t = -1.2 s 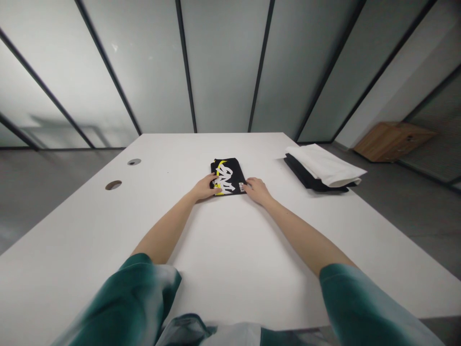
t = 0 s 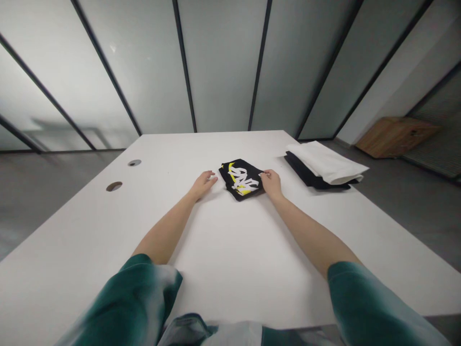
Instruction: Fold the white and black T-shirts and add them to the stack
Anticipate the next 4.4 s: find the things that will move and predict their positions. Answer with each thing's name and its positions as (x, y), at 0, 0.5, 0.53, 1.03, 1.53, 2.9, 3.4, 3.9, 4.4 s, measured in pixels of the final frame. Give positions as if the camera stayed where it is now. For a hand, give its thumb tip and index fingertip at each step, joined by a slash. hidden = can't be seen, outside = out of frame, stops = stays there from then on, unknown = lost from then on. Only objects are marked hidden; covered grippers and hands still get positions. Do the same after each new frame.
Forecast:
black T-shirt with white and yellow print: (242, 180) (251, 182) (251, 181) (264, 184) (265, 183) hidden (327, 154) stops
right hand: (261, 175)/(260, 174) (263, 178)/(269, 180) (262, 179)/(269, 180) (274, 180)/(279, 180) (266, 173)/(275, 172) unknown

